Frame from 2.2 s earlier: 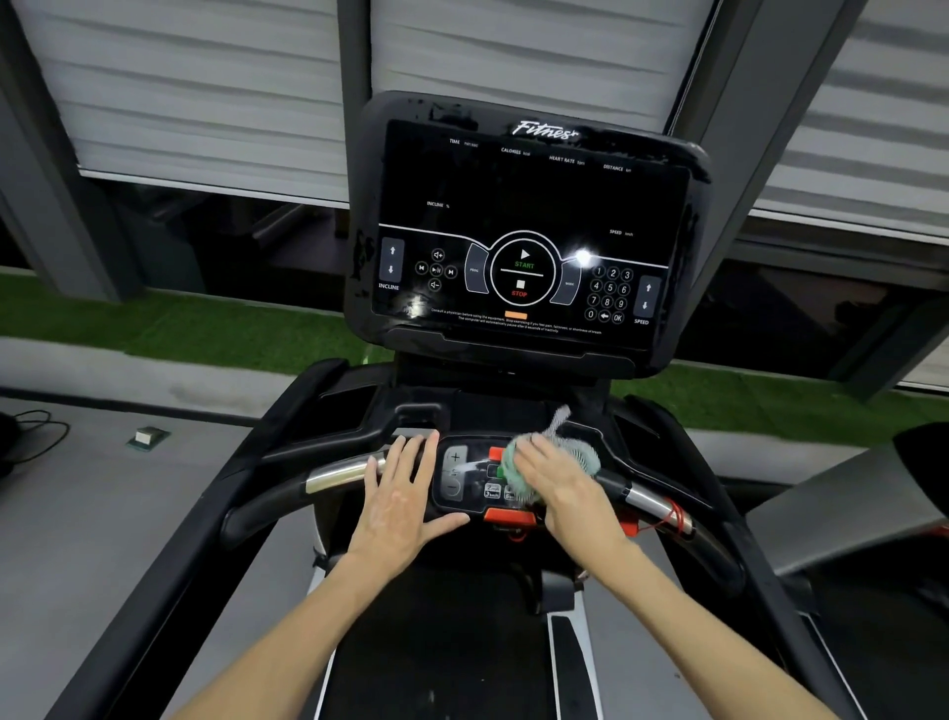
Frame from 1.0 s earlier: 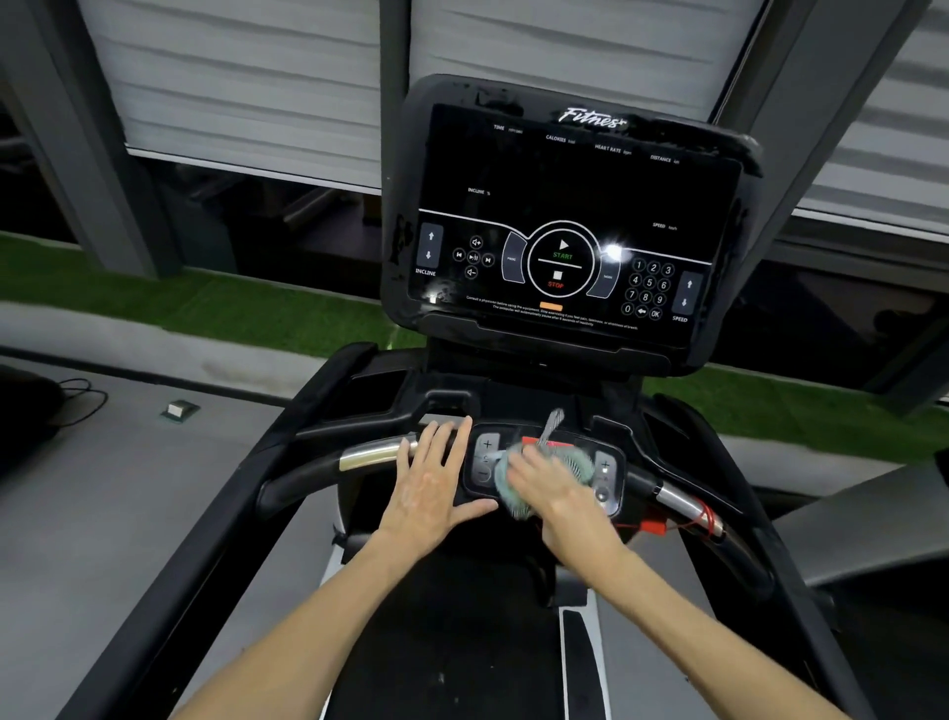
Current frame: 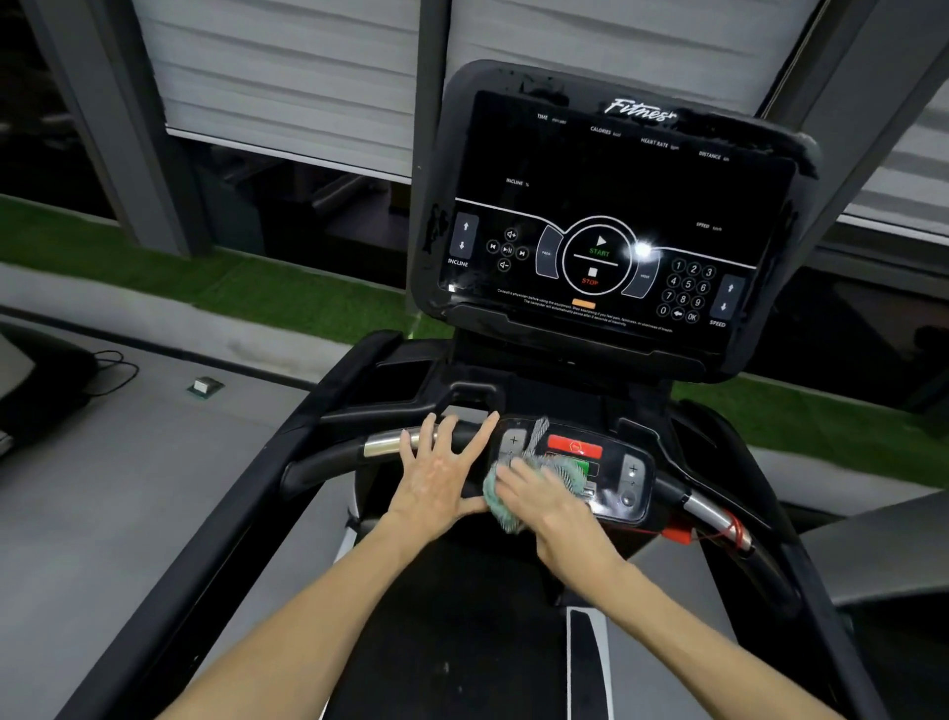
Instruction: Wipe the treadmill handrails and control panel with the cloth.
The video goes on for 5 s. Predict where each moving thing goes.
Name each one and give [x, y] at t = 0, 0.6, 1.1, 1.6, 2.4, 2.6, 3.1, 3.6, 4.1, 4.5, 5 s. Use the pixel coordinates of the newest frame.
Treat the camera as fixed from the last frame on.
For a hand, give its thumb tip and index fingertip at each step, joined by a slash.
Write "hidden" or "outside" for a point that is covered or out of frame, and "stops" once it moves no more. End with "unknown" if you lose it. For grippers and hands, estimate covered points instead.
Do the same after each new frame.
green cleaning cloth: [531, 484] [525, 478] [522, 479] [517, 483] [566, 509] [568, 510] [586, 459] [561, 472] [573, 473] [570, 462] [577, 453]
left hand: [499, 500]/[488, 413] [489, 508]/[487, 410] [484, 507]/[486, 407] [479, 509]/[485, 410] [479, 511]/[490, 412] [476, 511]/[489, 410] [557, 446]/[553, 401] [547, 436]/[531, 435] [547, 450]/[553, 452] [540, 433]/[556, 428] [537, 389]/[547, 391]
right hand: [551, 527]/[496, 485] [557, 518]/[500, 482] [538, 535]/[491, 487] [524, 543]/[486, 486] [594, 564]/[535, 512] [593, 577]/[538, 522] [595, 450]/[571, 426] [595, 439]/[579, 433] [604, 443]/[579, 452] [563, 489]/[573, 447] [613, 436]/[611, 445]

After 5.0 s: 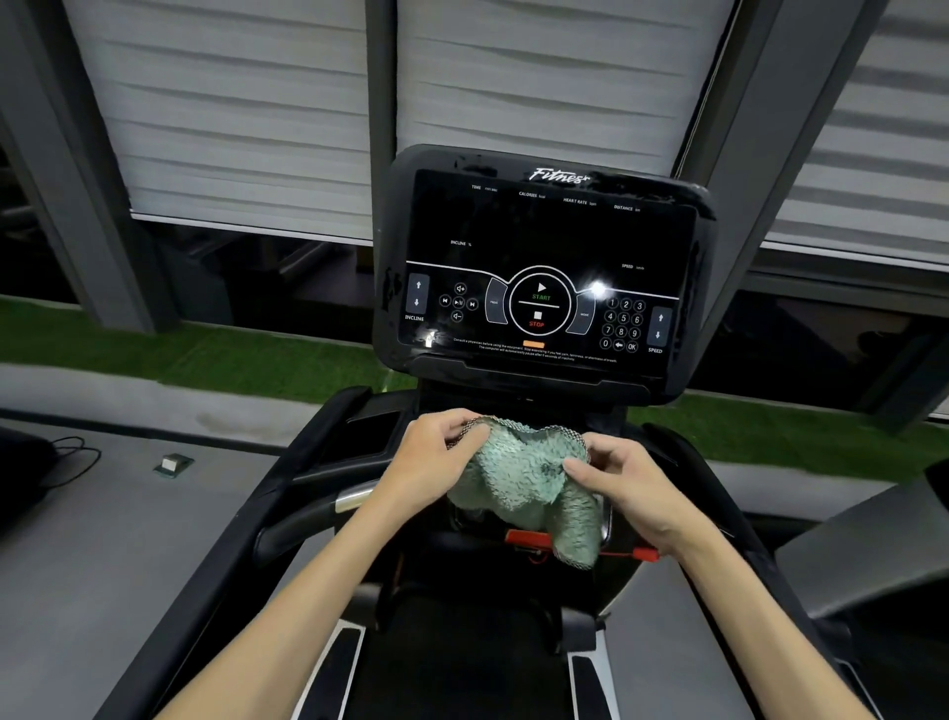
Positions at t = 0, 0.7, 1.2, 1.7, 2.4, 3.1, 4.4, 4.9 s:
green cleaning cloth: [529, 481] [536, 421] [530, 480] [538, 425] [545, 451] [531, 454] [534, 455] [473, 512]
left hand: [488, 426]/[498, 427] [493, 363]/[497, 369] [482, 463]/[490, 429] [474, 415]/[477, 390] [408, 427]/[463, 433] [533, 415]/[543, 416] [491, 475]/[475, 430] [470, 548]/[449, 449]
right hand: [558, 461]/[558, 469] [611, 349]/[602, 370] [587, 478]/[566, 422] [638, 411]/[639, 400] [677, 457]/[647, 463] [557, 403]/[551, 381] [519, 443]/[527, 422] [488, 558]/[465, 508]

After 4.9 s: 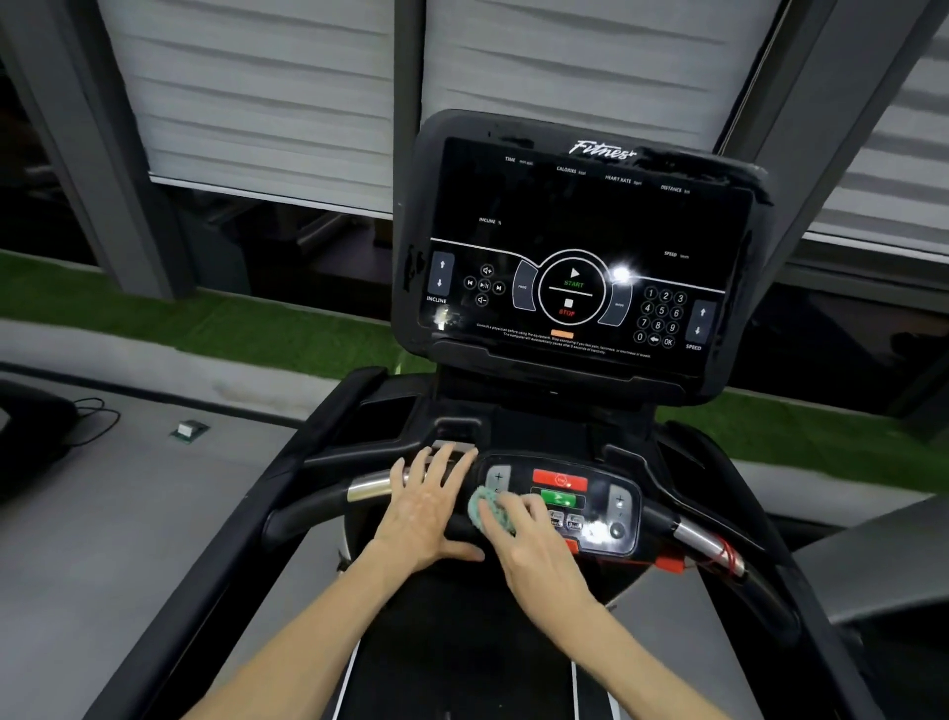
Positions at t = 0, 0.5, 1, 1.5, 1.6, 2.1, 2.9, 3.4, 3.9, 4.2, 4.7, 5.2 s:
green cleaning cloth: [491, 511] [483, 517] [504, 524] [505, 526] [478, 517] [519, 526] [587, 513] [494, 452] [488, 465] [494, 518] [623, 554] [629, 495]
left hand: [486, 547]/[468, 442] [480, 550]/[466, 444] [493, 547]/[461, 451] [494, 541]/[464, 447] [481, 539]/[462, 447] [496, 549]/[461, 447] [496, 551]/[462, 445] [480, 542]/[456, 449] [469, 544]/[453, 446] [464, 544]/[452, 448] [477, 546]/[457, 447] [478, 544]/[452, 446]
right hand: [505, 560]/[484, 506] [501, 572]/[477, 519] [524, 570]/[502, 523] [521, 570]/[501, 523] [484, 560]/[466, 514] [517, 575]/[493, 526] [594, 559]/[564, 505] [495, 491]/[464, 440] [474, 516]/[458, 456] [485, 589]/[457, 544] [654, 607]/[595, 559] [635, 526]/[625, 483]

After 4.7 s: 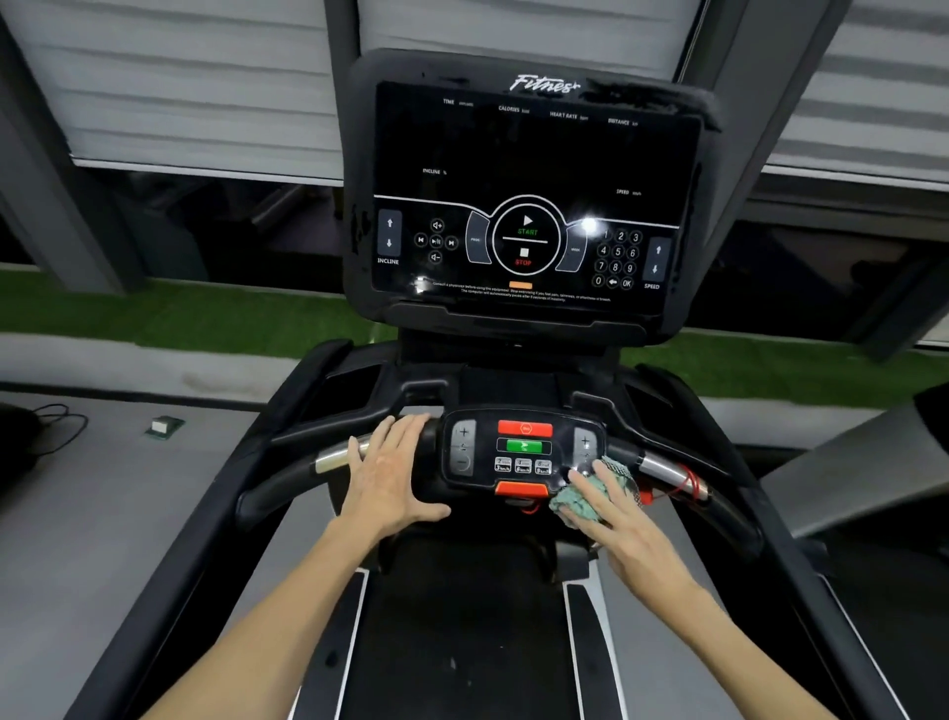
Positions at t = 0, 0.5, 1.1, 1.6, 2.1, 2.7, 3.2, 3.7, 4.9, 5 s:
green cleaning cloth: [592, 493] [593, 436] [489, 464] [513, 482] [578, 486] [542, 415] [496, 398] [462, 403] [438, 405] [469, 402]
left hand: [450, 502]/[421, 408] [451, 500]/[417, 407] [449, 503]/[422, 408] [449, 505]/[419, 408] [452, 507]/[419, 410] [443, 427]/[423, 403] [483, 299]/[485, 265] [476, 296]/[489, 258] stops
right hand: [623, 538]/[565, 500] [601, 465]/[588, 425] [499, 506]/[463, 462] [523, 526]/[482, 476] [597, 542]/[548, 480] [561, 448]/[514, 407] [513, 401]/[482, 400] [480, 401]/[445, 402] [443, 398]/[426, 410] [479, 398]/[462, 407]

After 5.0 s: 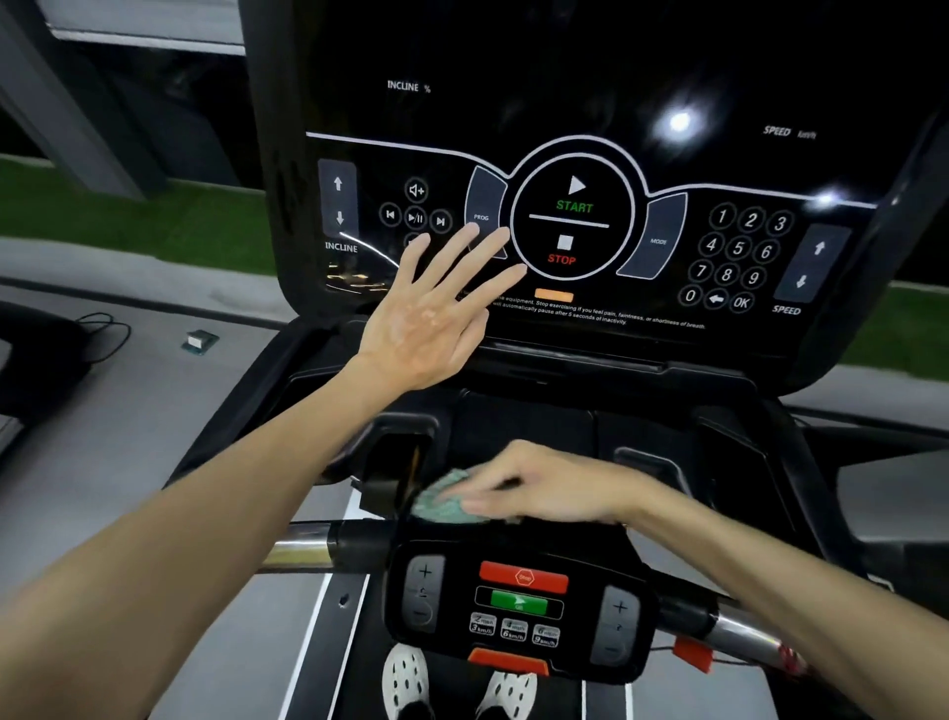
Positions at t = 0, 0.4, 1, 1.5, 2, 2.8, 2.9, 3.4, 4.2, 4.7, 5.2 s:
green cleaning cloth: [449, 500] [446, 498] [495, 497] [504, 506] [512, 507] [614, 540] [552, 519] [519, 505] [418, 500] [388, 511] [279, 525]
left hand: [480, 304]/[514, 253] [479, 306]/[513, 255] [477, 307]/[508, 256] [477, 311]/[504, 259] [476, 309]/[503, 260] [473, 312]/[500, 260] [472, 312]/[504, 259] [399, 356]/[404, 293] [374, 377]/[385, 313] [165, 536]/[178, 489] [159, 546]/[175, 497]
right hand: [464, 503]/[441, 502] [443, 487]/[460, 527] [498, 500]/[519, 515] [495, 495]/[559, 515] [516, 498]/[571, 516] [624, 537]/[672, 580] [562, 507]/[603, 549] [528, 504]/[539, 545] [362, 560]/[372, 504] [375, 552]/[356, 528] [269, 560]/[296, 510]

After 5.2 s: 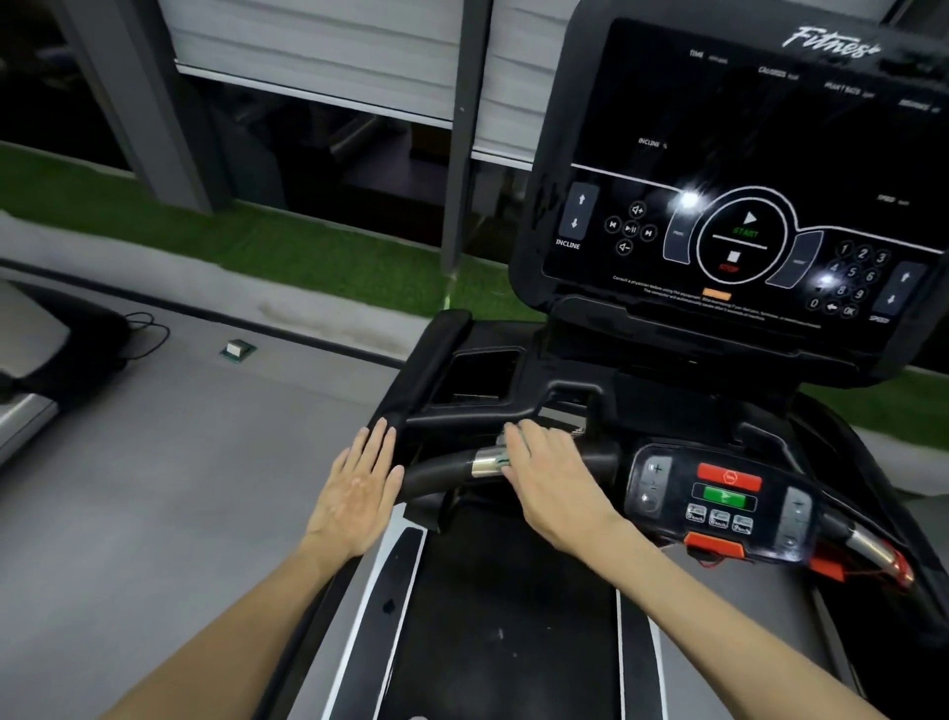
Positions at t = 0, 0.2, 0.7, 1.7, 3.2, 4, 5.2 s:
green cleaning cloth: [512, 444] [557, 446] [551, 443] [477, 449] [400, 456] [419, 462] [445, 447]
left hand: [395, 461]/[382, 434] [396, 463]/[383, 434] [395, 461]/[383, 434] [384, 511]/[359, 469] [366, 541]/[353, 487] [368, 543]/[350, 481] [365, 543]/[351, 493]
right hand: [510, 468]/[520, 436] [572, 476]/[562, 443] [566, 473]/[561, 445] [503, 492]/[479, 447] [395, 514]/[388, 468] [446, 509]/[432, 461] [449, 494]/[445, 458]

